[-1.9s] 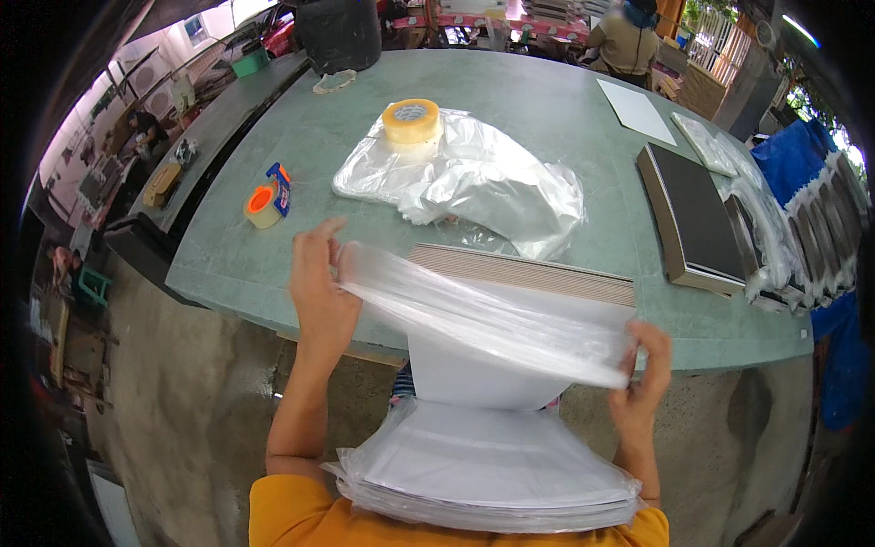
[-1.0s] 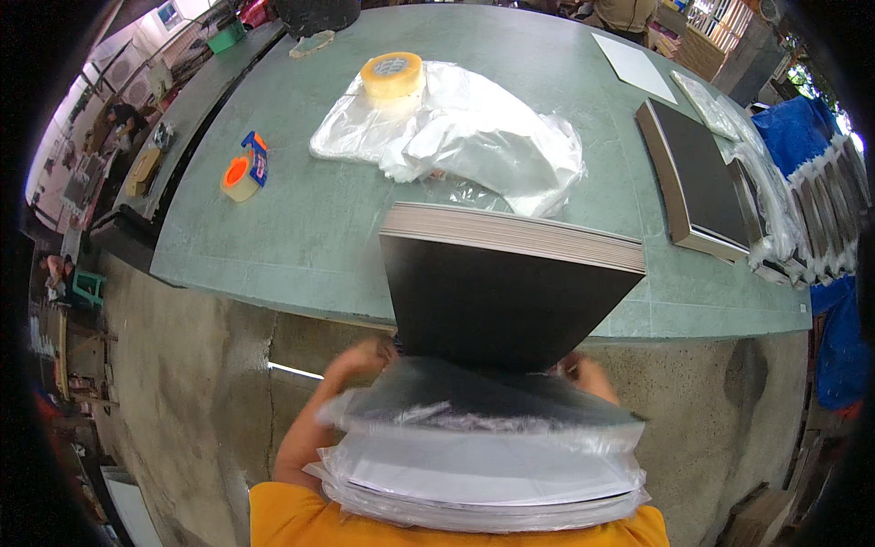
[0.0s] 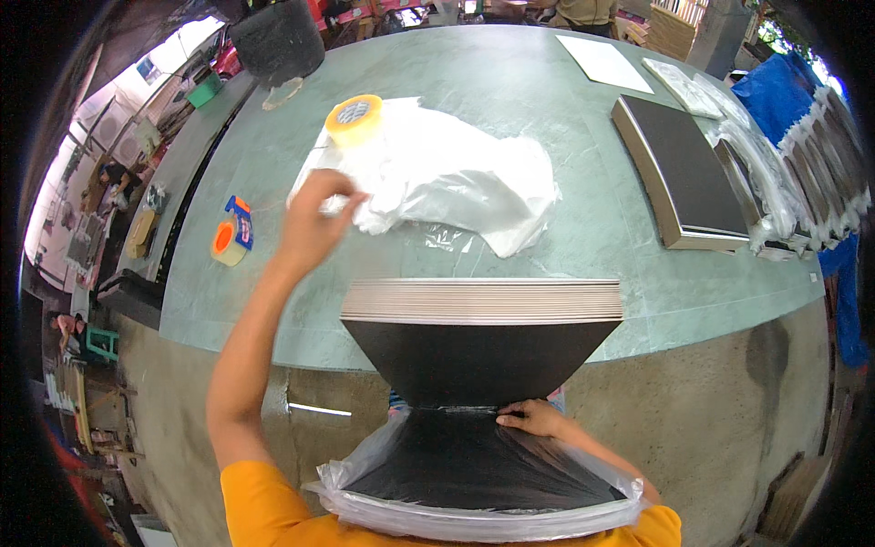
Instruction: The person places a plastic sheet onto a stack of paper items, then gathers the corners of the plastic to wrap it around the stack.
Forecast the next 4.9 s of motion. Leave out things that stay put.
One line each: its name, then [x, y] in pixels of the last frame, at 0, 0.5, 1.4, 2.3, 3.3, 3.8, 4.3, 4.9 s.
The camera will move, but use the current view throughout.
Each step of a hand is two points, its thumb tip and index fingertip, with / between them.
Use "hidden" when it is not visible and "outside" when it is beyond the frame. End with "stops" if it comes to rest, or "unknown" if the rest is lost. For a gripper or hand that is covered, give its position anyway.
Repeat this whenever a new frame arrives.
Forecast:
clear plastic bag: [479, 458] [477, 454] [476, 467] [464, 511] stops
black and white paper board: [479, 461] [477, 456] [476, 468] [464, 513] stops
clear plastic bag: hidden [480, 173] [311, 367] [427, 356] [471, 360] [425, 379] [442, 390] [486, 425]
left hand: [362, 199]/[348, 193] [465, 162]/[467, 152] [329, 415]/[325, 410] [366, 351]/[406, 330] [424, 371]/[425, 357] [447, 457]/[431, 442] [431, 425]/[415, 413] [492, 472]/[490, 445]
right hand: [501, 420]/[502, 415] [503, 418]/[500, 414] [505, 426]/[503, 417] [573, 357]/[566, 359] [528, 356]/[517, 350] [469, 414]/[458, 393] [496, 398]/[491, 399] [521, 478]/[513, 435]

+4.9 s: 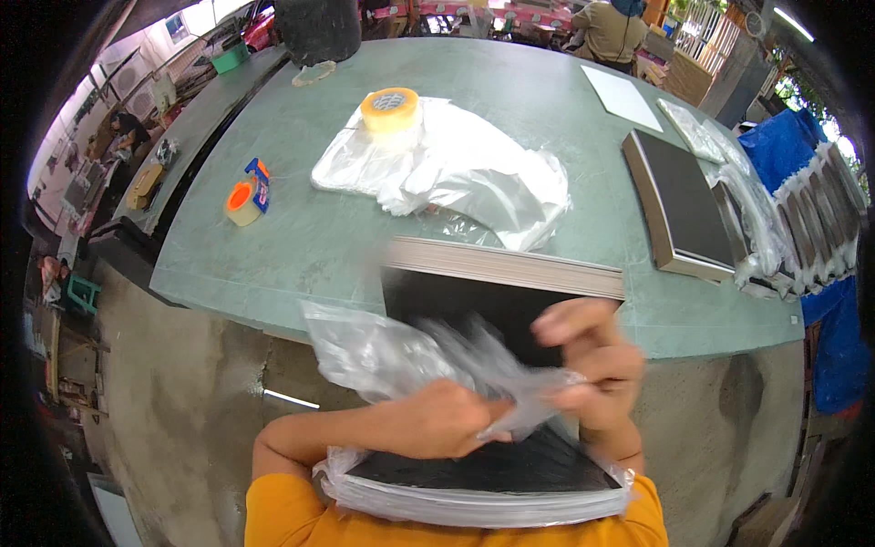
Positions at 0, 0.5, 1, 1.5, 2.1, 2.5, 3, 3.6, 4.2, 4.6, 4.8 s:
clear plastic bag: [506, 383] [484, 420] [497, 384] [452, 321] [482, 355] [484, 444] [460, 443] [453, 422] [472, 459] stops
black and white paper board: [492, 312] [492, 312] [492, 312] [492, 312] [481, 365] [485, 447] [462, 448] [455, 429] [472, 462] stops
clear plastic bag: [369, 353] [364, 351] [356, 349] [356, 349] [356, 349] [356, 349] [356, 349] [356, 349] [509, 346] [474, 375] [468, 361]
left hand: [498, 440]/[497, 415] [477, 407]/[481, 395] [404, 395]/[403, 389] [334, 266]/[327, 238] [358, 346]/[376, 306] [396, 402]/[400, 397] [399, 387]/[398, 392] [383, 424]/[389, 417] [527, 372]/[531, 335] [462, 354]/[464, 304] [444, 310]/[435, 279]
right hand: [549, 420]/[548, 373] [502, 478]/[473, 463] [568, 411]/[568, 387] [589, 369]/[589, 338] [631, 377]/[634, 359] [541, 415]/[540, 410] [596, 484]/[557, 474] [601, 451]/[540, 457] [477, 399]/[468, 378] [515, 376]/[512, 370] [522, 372]/[525, 371]

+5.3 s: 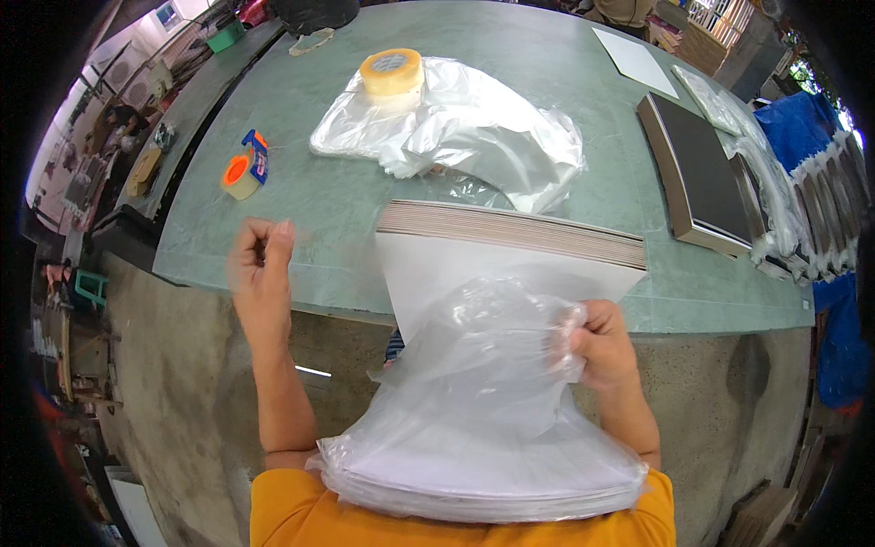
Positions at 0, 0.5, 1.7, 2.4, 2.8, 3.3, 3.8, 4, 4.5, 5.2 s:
clear plastic bag: [485, 342] [440, 285] [502, 361] [488, 310] [489, 406] [457, 423] [480, 434] [481, 424] stops
black and white paper board: [499, 271] [499, 271] [499, 271] [486, 329] [493, 409] [466, 430] [480, 438] [480, 429] [480, 417] [479, 421]
clear plastic bag: hidden hidden hidden hidden hidden hidden hidden hidden [520, 142] [354, 38]
left hand: [313, 244]/[313, 252] [316, 223]/[307, 223] [403, 375]/[398, 371] [352, 293]/[389, 247] [386, 368]/[401, 365] [383, 451]/[412, 451] [331, 263]/[331, 266] [403, 141]/[389, 135] [506, 145]/[511, 138] [253, 46]/[260, 42]
right hand: [563, 338]/[557, 343] [556, 338]/[556, 359] [583, 405]/[593, 382] [655, 327]/[651, 298] [564, 383]/[561, 374] [593, 463]/[552, 467] [495, 392]/[483, 382] [491, 388]/[481, 381] stops

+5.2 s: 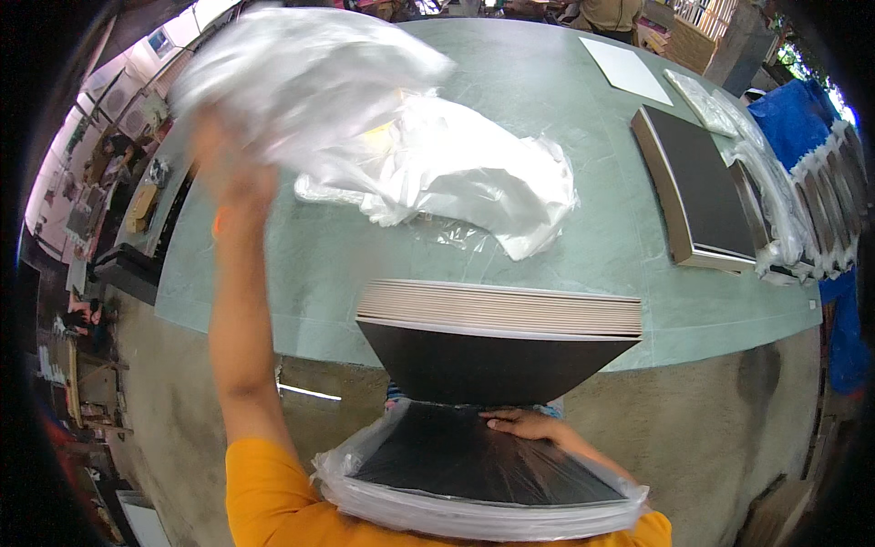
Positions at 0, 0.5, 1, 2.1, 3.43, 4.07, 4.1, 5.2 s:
clear plastic bag: [479, 458] [467, 511] stops
black and white paper board: [479, 461] [467, 513] stops
clear plastic bag: [314, 89] [447, 450] [432, 375] [508, 392] [477, 441] [479, 452] [477, 441] [515, 387]
black and white paper board: [489, 366] [489, 366] [489, 366] [489, 366] [489, 366] [489, 366] [489, 366] [506, 388]
clear plastic bag: hidden hidden hidden [332, 375] [368, 396] [361, 409] stops
left hand: [209, 113]/[220, 102] [415, 444]/[437, 424] [379, 331]/[398, 313] [214, 354]/[216, 351] [457, 439]/[466, 440] [375, 387]/[382, 374] [372, 385]/[378, 373] [329, 352]/[357, 296]
right hand: [490, 424]/[482, 417] [476, 473]/[446, 375] [506, 394]/[502, 383] [622, 390]/[618, 389] [517, 505]/[492, 488] [577, 531]/[574, 516] [578, 528]/[579, 513] [628, 371]/[626, 325]

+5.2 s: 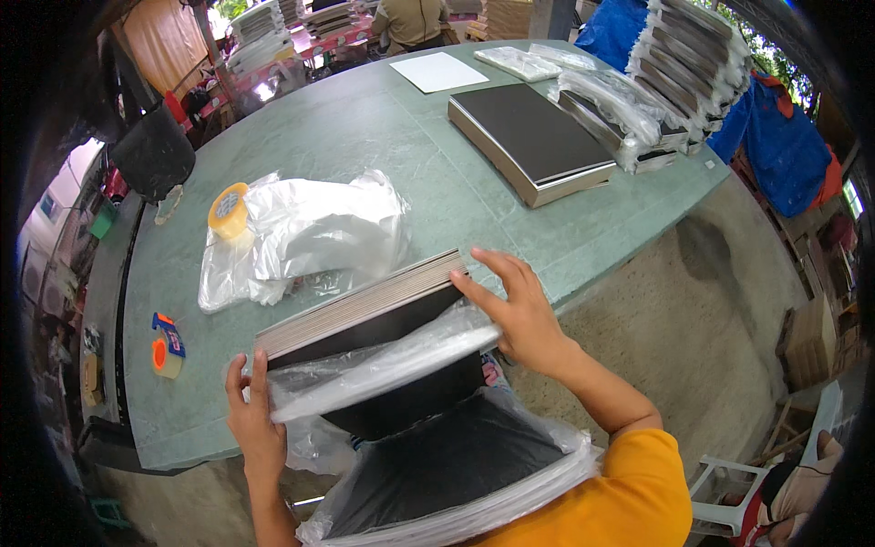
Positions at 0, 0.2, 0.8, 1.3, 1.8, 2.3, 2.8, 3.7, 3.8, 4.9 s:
clear plastic bag: [383, 366] [394, 384] [428, 430] [453, 480] stops
black and white paper board: [396, 376] [406, 396] [429, 434] [455, 483] stops
clear plastic bag: [314, 444] [314, 444] [314, 444] [314, 444] [418, 398] [393, 386] [352, 396] [400, 433] [424, 424] [318, 424]
left hand: [264, 411]/[258, 354] [267, 432]/[265, 400] [357, 461]/[361, 456] [420, 454]/[425, 445] [394, 403]/[367, 347] [337, 381]/[310, 343] [229, 413]/[225, 401] [378, 424]/[363, 417] [364, 418]/[347, 409] [306, 391]/[323, 394]
right hand: [504, 315]/[461, 277] [514, 334]/[486, 304] [497, 394]/[491, 381] [465, 444]/[456, 436] [417, 421]/[385, 386] [448, 390]/[451, 375] [471, 366]/[470, 363] [391, 404]/[396, 401] [394, 398]/[398, 398] [384, 457]/[398, 453]

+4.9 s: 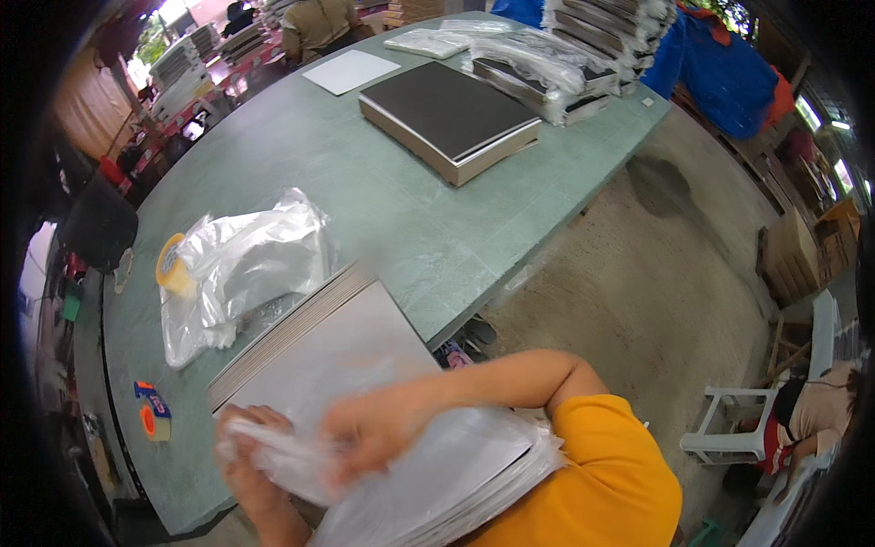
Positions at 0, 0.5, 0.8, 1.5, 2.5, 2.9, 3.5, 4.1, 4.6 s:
clear plastic bag: [287, 458] [387, 414] [393, 395] [324, 380] [372, 505] [401, 464] [405, 452] [401, 454] [417, 431]
black and white paper board: [342, 362] [342, 362] [342, 362] [348, 412] [427, 452] hidden hidden hidden [429, 413]
left hand: [247, 436]/[269, 433] [342, 497]/[341, 475] [349, 501]/[357, 491] [245, 460]/[221, 416] [370, 516]/[384, 502] [427, 461]/[429, 453] [437, 446]/[436, 441] [439, 450]/[438, 436] [416, 428]/[412, 425]
right hand: [338, 483]/[357, 475] [469, 395]/[456, 376] [450, 369]/[425, 356] [443, 304]/[383, 286] [451, 385]/[445, 395] [425, 472]/[427, 463] [421, 471]/[425, 464] [419, 468]/[425, 459] [428, 418]/[425, 420]

